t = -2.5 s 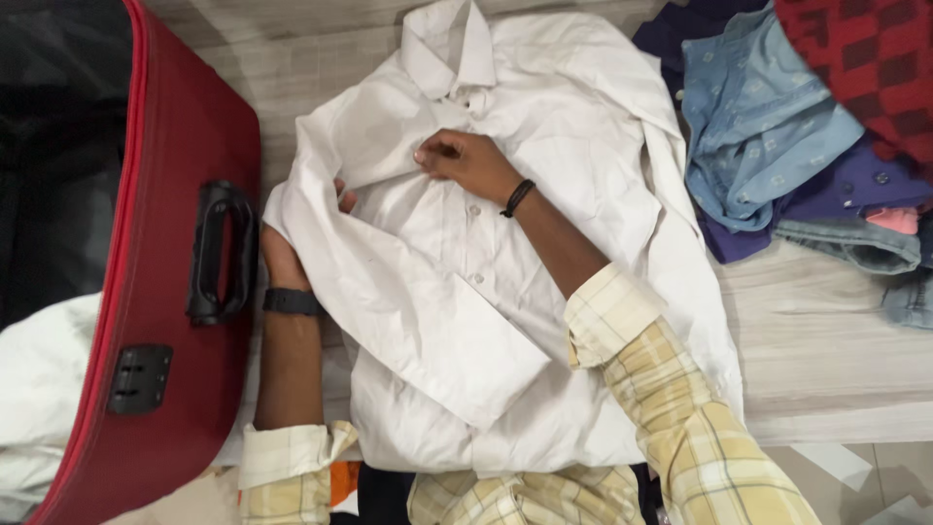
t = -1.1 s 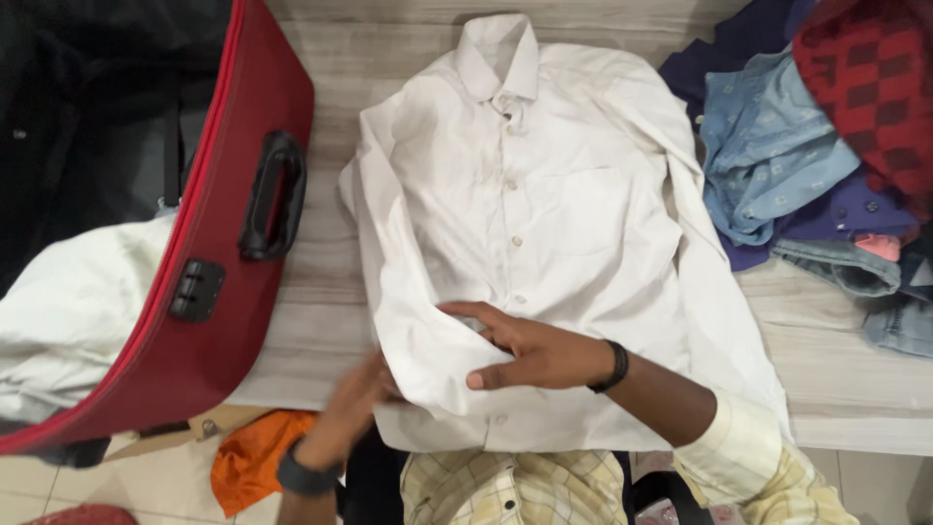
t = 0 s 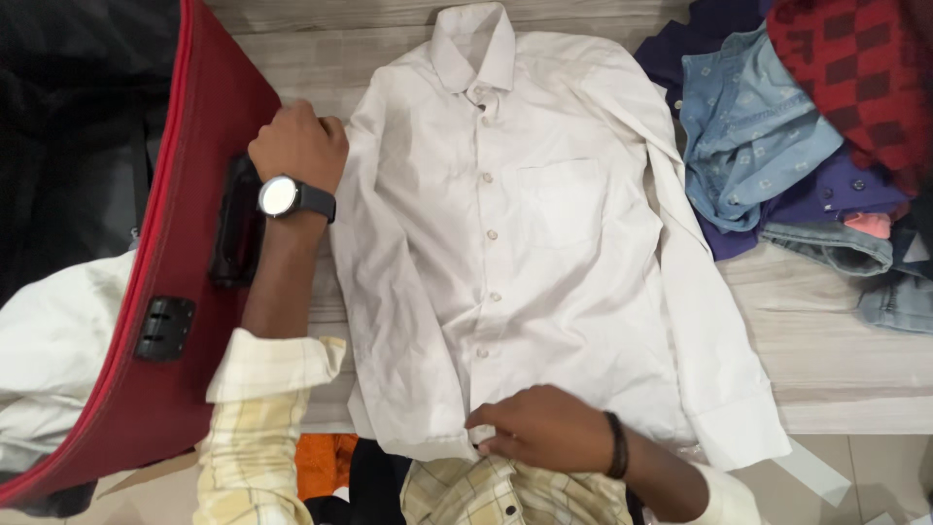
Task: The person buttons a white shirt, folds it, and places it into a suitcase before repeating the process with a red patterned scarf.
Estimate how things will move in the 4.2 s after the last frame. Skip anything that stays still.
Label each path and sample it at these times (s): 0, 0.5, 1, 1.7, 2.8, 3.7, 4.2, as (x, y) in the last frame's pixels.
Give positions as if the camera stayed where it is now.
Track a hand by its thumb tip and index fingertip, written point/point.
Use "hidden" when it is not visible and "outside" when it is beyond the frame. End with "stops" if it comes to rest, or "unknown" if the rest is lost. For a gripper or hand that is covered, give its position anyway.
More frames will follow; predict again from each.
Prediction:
left hand: (324, 127)/(309, 139) (337, 86)/(329, 76) (391, 307)/(378, 294) (368, 340)/(360, 291) (410, 200)/(383, 158) (589, 74)/(612, 61) (601, 67)/(620, 50)
right hand: (485, 453)/(470, 426) (502, 397)/(485, 362) (411, 161)/(410, 128) (392, 120)/(391, 123) (396, 166)/(406, 133) (705, 369)/(751, 360) (697, 425)/(703, 400)

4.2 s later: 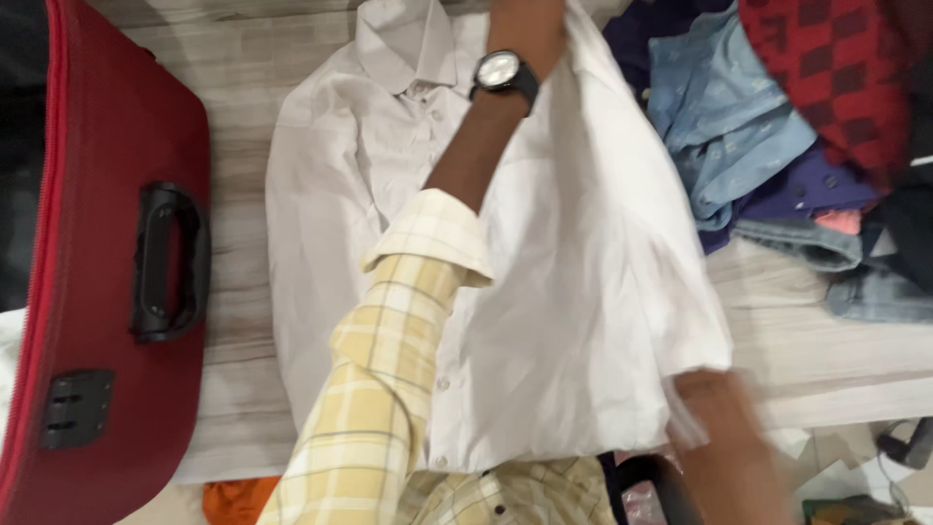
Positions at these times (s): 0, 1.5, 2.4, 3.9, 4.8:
white button-up shirt: (488, 248) (457, 256) (465, 256) (465, 258) (471, 268)
left hand: (546, 40)/(565, 19) (482, 90)/(463, 50) (552, 110)/(554, 89) (617, 163)/(601, 106) (413, 152)/(387, 108)
right hand: (669, 427)/(673, 402) (549, 397)/(569, 357) (556, 200)/(587, 187) (540, 359)/(565, 302) (540, 139)/(558, 88)

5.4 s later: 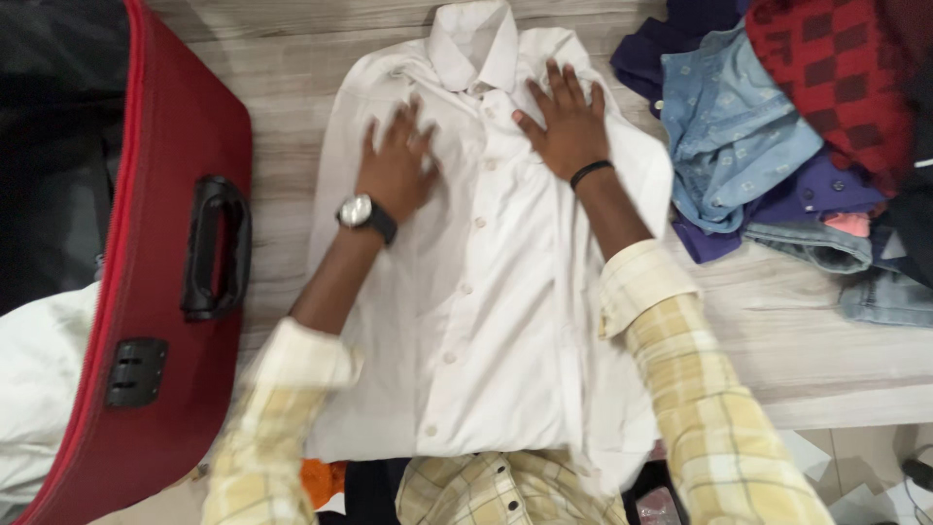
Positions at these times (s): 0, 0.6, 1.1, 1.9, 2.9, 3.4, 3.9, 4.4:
white button-up shirt: (485, 248) (490, 264) (496, 275) (505, 260) (503, 260) (481, 258) (471, 244) (499, 249)
left hand: (436, 167)/(432, 127) (433, 142)/(414, 102) (509, 116)/(556, 82) (584, 76)/(597, 61) (560, 125)/(556, 82) (442, 109)/(439, 67) (342, 116)/(328, 56) (474, 110)/(462, 60)
right hand: (516, 116)/(531, 79) (461, 501)/(419, 434) (636, 373)/(698, 331) (644, 422)/(671, 379) (540, 517)/(540, 472) (505, 470)/(503, 450) (367, 381)/(357, 342) (475, 367)/(472, 326)

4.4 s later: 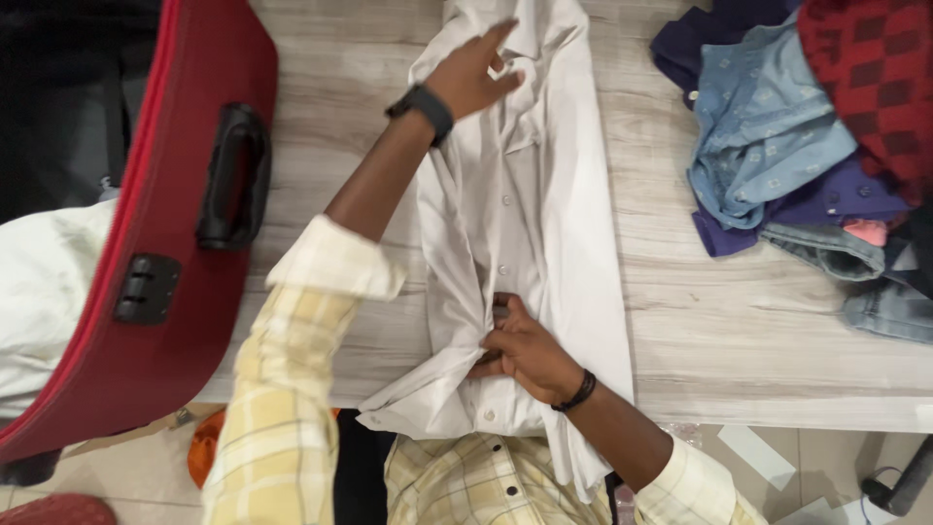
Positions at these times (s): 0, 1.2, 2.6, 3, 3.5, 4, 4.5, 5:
white button-up shirt: (518, 226) (523, 248) (499, 219) (492, 223) (496, 237) (501, 245) (506, 265) (510, 266)
left hand: (512, 82)/(505, 29) (528, 503)/(519, 459) (446, 103)/(437, 66) (456, 106)/(435, 54) (449, 279)/(439, 221) (489, 481)/(484, 425) outside/(460, 481) outside/(477, 519)
right hand: (485, 338)/(484, 299) (473, 363)/(462, 299) (421, 203)/(443, 146) (411, 315)/(424, 245) (524, 308)/(534, 242) (525, 306)/(536, 248) (561, 371)/(567, 325) (489, 461)/(472, 425)

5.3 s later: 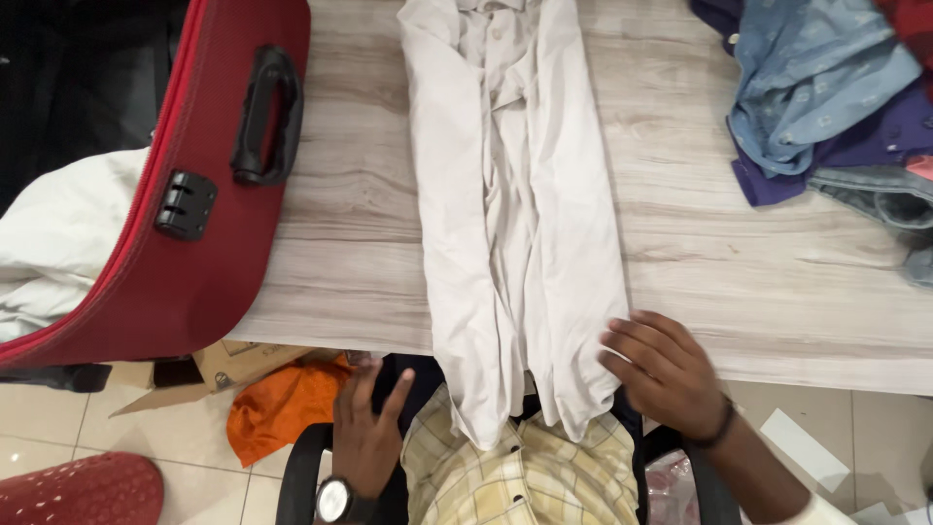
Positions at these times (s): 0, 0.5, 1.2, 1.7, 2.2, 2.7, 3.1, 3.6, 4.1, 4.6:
white button-up shirt: (518, 197) (516, 207) (497, 159) (499, 148) (503, 121) (511, 133) (512, 106) (500, 132) (502, 137) (492, 214)
left hand: (391, 409)/(402, 376) (457, 361)/(485, 346) (366, 251)/(398, 215) (400, 212)/(425, 183) (373, 174)/(404, 126) (414, 158)/(417, 142) (452, 87)/(441, 38) (499, 122)/(483, 74) (499, 127)/(485, 79) (437, 138)/(430, 83)
right hand: (619, 356)/(596, 350) (611, 370)/(581, 361) (639, 232)/(594, 212) (583, 222)/(571, 185) (622, 156)/(583, 130) (600, 122)/(583, 93) (578, 60)/(590, 1) (497, 95)/(509, 59) (496, 100)/(508, 63) (511, 199)/(557, 177)

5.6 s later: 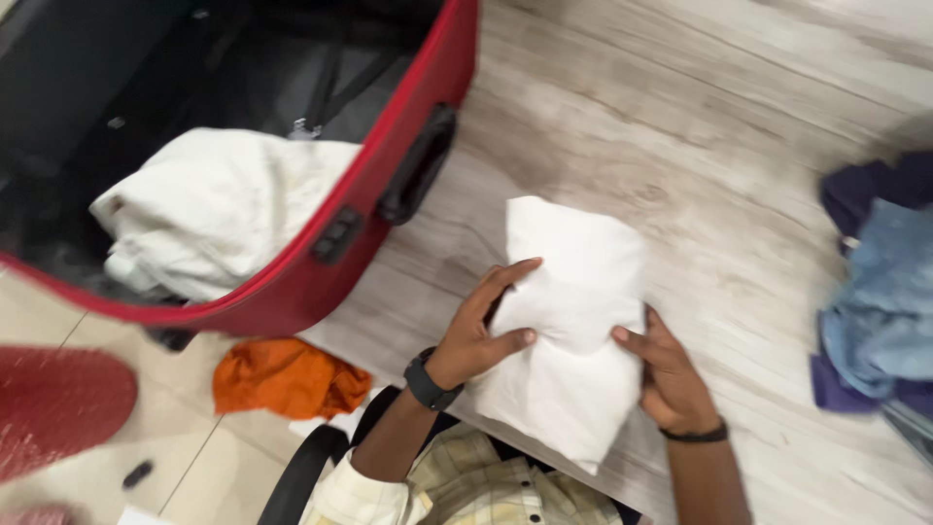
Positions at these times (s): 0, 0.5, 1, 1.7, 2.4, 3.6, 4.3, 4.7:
white button-up shirt: (566, 328) (315, 158) (247, 130) (278, 110) stops
red patterned scarf: hidden hidden hidden hidden outside (622, 321) (596, 252) (675, 161)
left hand: (538, 334)/(537, 257) (184, 212)/(84, 135) (217, 213)/(209, 182) (291, 318)/(288, 232) (622, 335)/(633, 322) (505, 235)/(531, 200) (545, 250)/(560, 227) (455, 203)/(466, 162)
right hand: (609, 327)/(621, 286) (339, 104)/(302, 14) unknown

